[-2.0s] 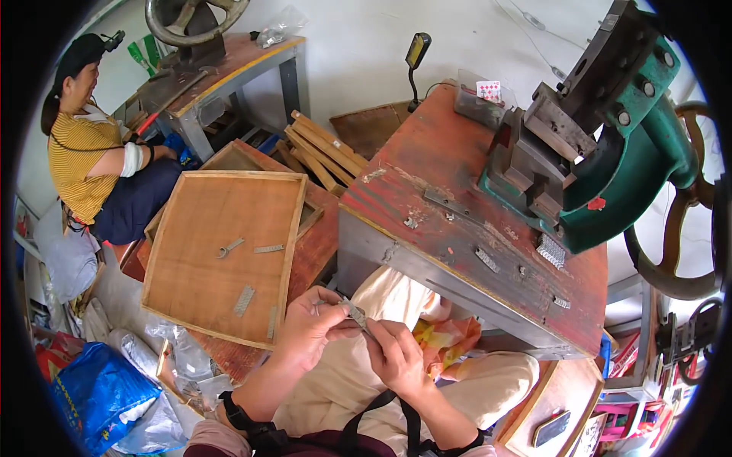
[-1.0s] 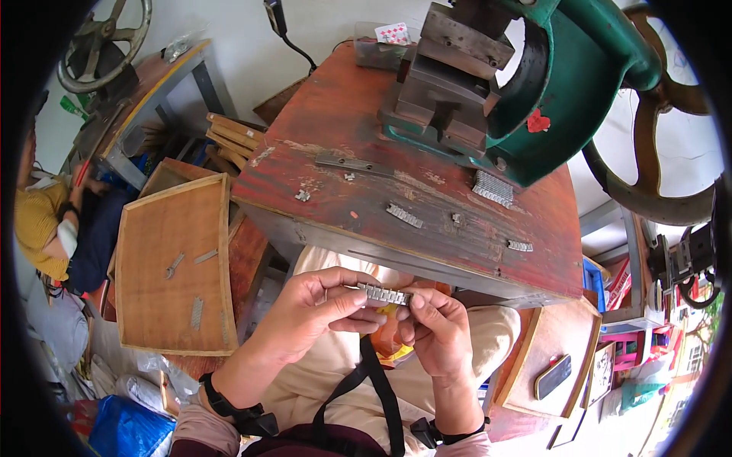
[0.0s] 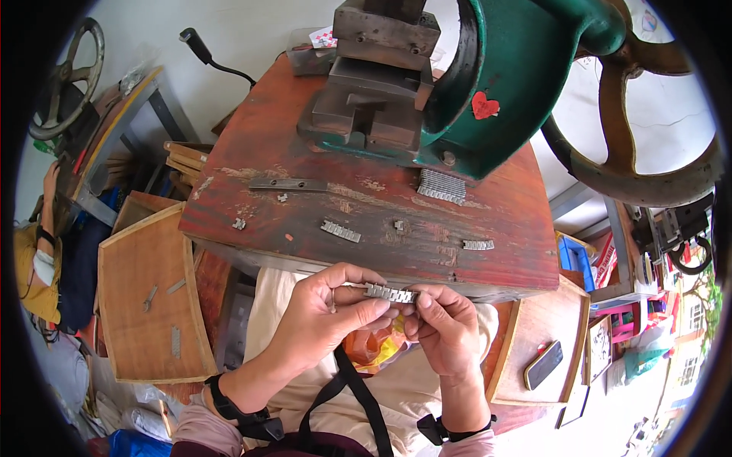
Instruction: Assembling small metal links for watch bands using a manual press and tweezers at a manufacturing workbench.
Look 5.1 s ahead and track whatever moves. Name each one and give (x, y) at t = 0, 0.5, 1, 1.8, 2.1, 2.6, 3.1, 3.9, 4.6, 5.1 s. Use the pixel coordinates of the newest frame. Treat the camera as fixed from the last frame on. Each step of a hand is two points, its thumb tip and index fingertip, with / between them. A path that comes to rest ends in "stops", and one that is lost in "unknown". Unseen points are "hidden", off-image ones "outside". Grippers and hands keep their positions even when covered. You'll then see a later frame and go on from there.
silver watch band strip: (390, 294) (391, 298) (406, 254) (418, 249) (418, 249) (415, 248) (409, 245) stops
small metal end link: (239, 224) (239, 224) (239, 224) (239, 224) (240, 226) (248, 214) (392, 300) (415, 327) (409, 328) (346, 285)
left hand: (381, 304)/(381, 283) (384, 303)/(386, 293) (363, 301)/(368, 288) (230, 228)/(230, 212) (233, 235)/(237, 214) (249, 223)/(244, 214) (383, 294)/(388, 283) (401, 314)/(415, 298) (397, 329)/(402, 302) (337, 288)/(343, 278)
right hand: (428, 297)/(413, 288) (413, 305)/(407, 295) (433, 259)/(432, 250) (452, 258)/(452, 249) (451, 259)/(452, 249) (452, 258)/(452, 249) (383, 317)/(398, 293) (408, 333)/(422, 320) (403, 332)/(417, 318) (420, 301)/(426, 284)

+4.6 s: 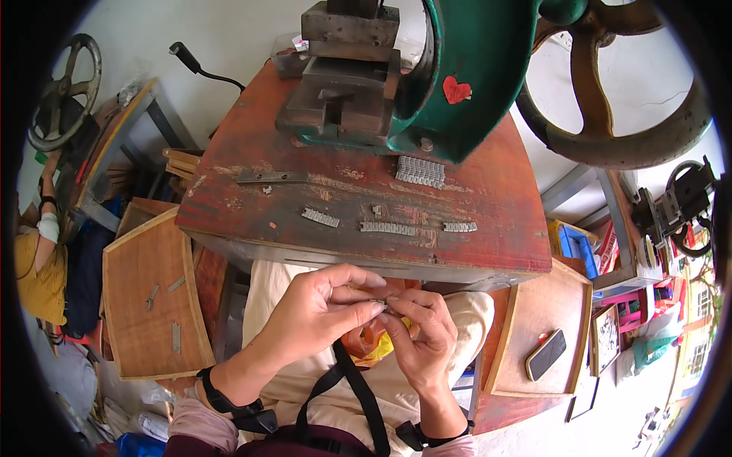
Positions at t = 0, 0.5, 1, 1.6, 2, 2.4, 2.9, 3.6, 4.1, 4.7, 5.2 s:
small metal end link: (384, 307) (322, 266) (261, 235) (256, 239) (307, 264) (341, 288) hidden hidden hidden hidden hidden
short silver watch band strip: (460, 226) (460, 226) (460, 226) (460, 226) (455, 231) (354, 293) (314, 294) (352, 300) (360, 294) (349, 308) (354, 307)
left hand: (374, 309)/(379, 284) (316, 271)/(322, 262) (254, 241)/(256, 233) (245, 244)/(244, 237) (300, 267)/(302, 257) (335, 291)/(343, 278) (314, 304)/(319, 284) (339, 306)/(337, 275) (344, 305)/(342, 268) (352, 320)/(348, 277) (362, 321)/(360, 275)
right hand: (383, 314)/(394, 299) (399, 283)/(403, 264) (309, 290)/(293, 260) (474, 239)/(477, 212) (458, 236)/(463, 227) (363, 289)/(365, 280) (327, 301)/(333, 289) (460, 226)/(471, 228) (406, 282)/(411, 275) (364, 304)/(370, 296) (374, 303)/(380, 295)

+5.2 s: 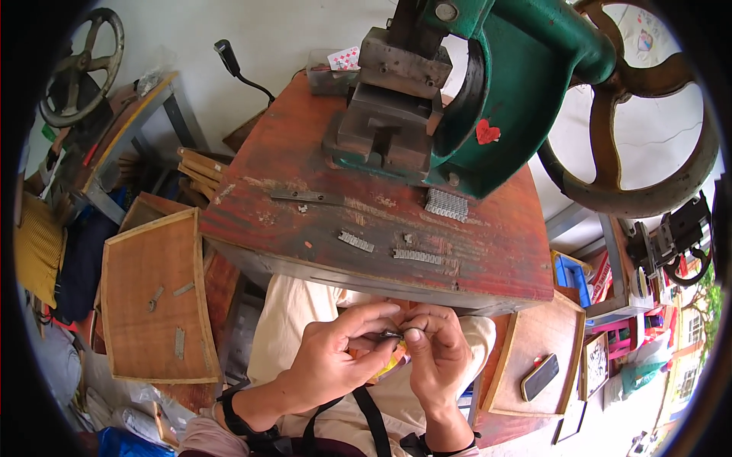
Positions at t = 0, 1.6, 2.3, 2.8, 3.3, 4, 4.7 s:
short silver watch band strip: (389, 335) (393, 335) (456, 220) hidden hidden hidden hidden
silver watch band strip: (180, 344) (180, 344) (180, 344) (180, 344) (180, 344) (170, 341) (204, 326)
left hand: (393, 347)/(395, 305) (396, 311)/(407, 302) (290, 309)/(300, 305) (164, 305)/(170, 298) (120, 310)/(123, 305) (189, 346)/(184, 342) (221, 324)/(226, 319)
right hand: (403, 330)/(409, 324) (431, 319)/(421, 307) (456, 225)/(463, 221) (453, 225)/(471, 214) (493, 217)/(498, 205) (532, 213)/(532, 208) (260, 356)/(252, 336)

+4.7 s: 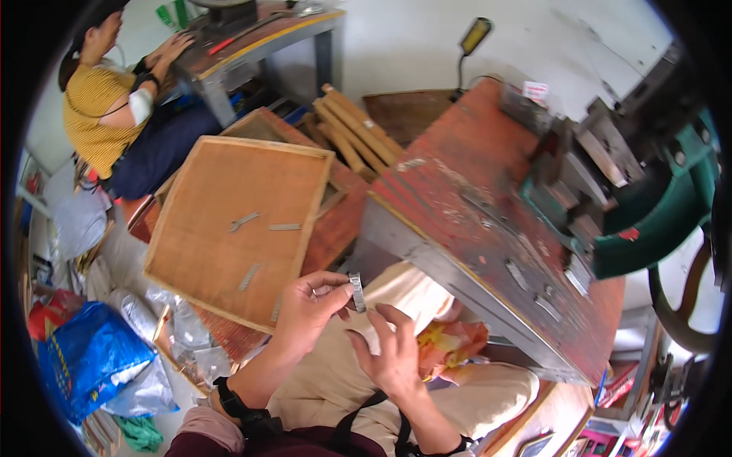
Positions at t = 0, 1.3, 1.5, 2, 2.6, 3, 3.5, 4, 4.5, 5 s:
silver watch band strip: (357, 292) (508, 351) (513, 356) (524, 364) (526, 369) (551, 364) (589, 344) (593, 332) (590, 332) (590, 338)
left hand: (347, 287)/(351, 284) (473, 354)/(481, 329) (479, 356)/(486, 333) (487, 362)/(498, 336) (500, 364)/(504, 335) (526, 364)/(533, 329) (574, 347)/(586, 319) (573, 334)/(585, 308) stops
right hand: (363, 333)/(379, 315) (490, 361)/(501, 343) (491, 366)/(504, 349) (499, 374)/(512, 356) (497, 377)/(512, 361) (526, 371)/(534, 359) (588, 348)/(589, 347) (588, 337)/(589, 333) (582, 339)/(587, 335) (584, 333)/(584, 329)

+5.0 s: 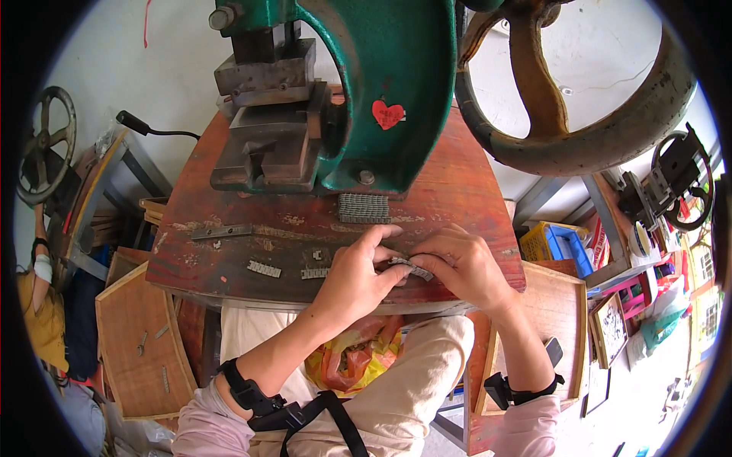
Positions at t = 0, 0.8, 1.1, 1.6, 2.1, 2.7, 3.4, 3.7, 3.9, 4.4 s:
silver watch band strip: (413, 267) (410, 266) (428, 269) (419, 271) stops
small silver band segment: hidden hidden (402, 255) hidden hidden (189, 271) stops
silver watch band strip: (161, 331) (161, 331) (161, 331) (161, 331) (161, 331) (161, 331) (168, 329) (165, 331) (169, 328) (221, 337)
left hand: (407, 270)/(401, 235) (405, 268)/(399, 237) (397, 255)/(401, 251) (391, 243)/(391, 235) (308, 262)/(305, 241) (184, 269)/(165, 253) (172, 330)/(167, 324) (162, 327)/(166, 327) (161, 326)/(167, 321) (213, 346)/(207, 331)
right hand: (424, 260)/(423, 254) (437, 253)/(437, 245) (435, 267)/(435, 255) (441, 265)/(442, 250) (453, 248)/(453, 240) (487, 239)/(484, 235) (499, 268)/(496, 267) (435, 295)/(430, 290) (263, 360)/(266, 344) (249, 350)/(246, 328)

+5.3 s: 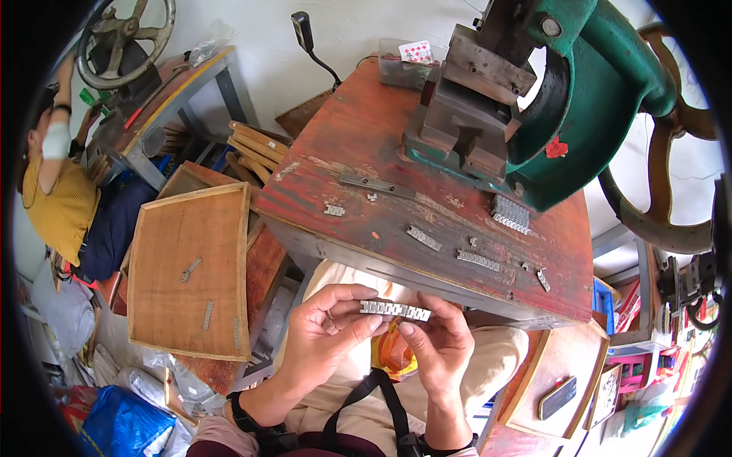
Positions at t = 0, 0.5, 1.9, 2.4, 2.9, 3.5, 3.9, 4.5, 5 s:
silver watch band strip: (395, 310) (390, 314) (177, 301) stops
silver watch band strip: (237, 332) (237, 332) (225, 318) (300, 307) (370, 313) (397, 319) (403, 324) (409, 321) (390, 305)
left hand: (376, 320)/(371, 292) (383, 322)/(377, 292) (226, 314)/(222, 312) (276, 302)/(287, 286) (336, 314)/(355, 289) (361, 329)/(375, 290) (376, 326)/(387, 291) (389, 321)/(390, 290) (388, 315)/(387, 280)
right hand: (401, 331)/(421, 296) (402, 326)/(414, 306) (366, 329)/(366, 311) (324, 321)/(325, 287) (383, 322)/(393, 300) (403, 329)/(412, 308) (406, 333)/(416, 313) (412, 333)/(423, 314) (405, 303)/(407, 294)

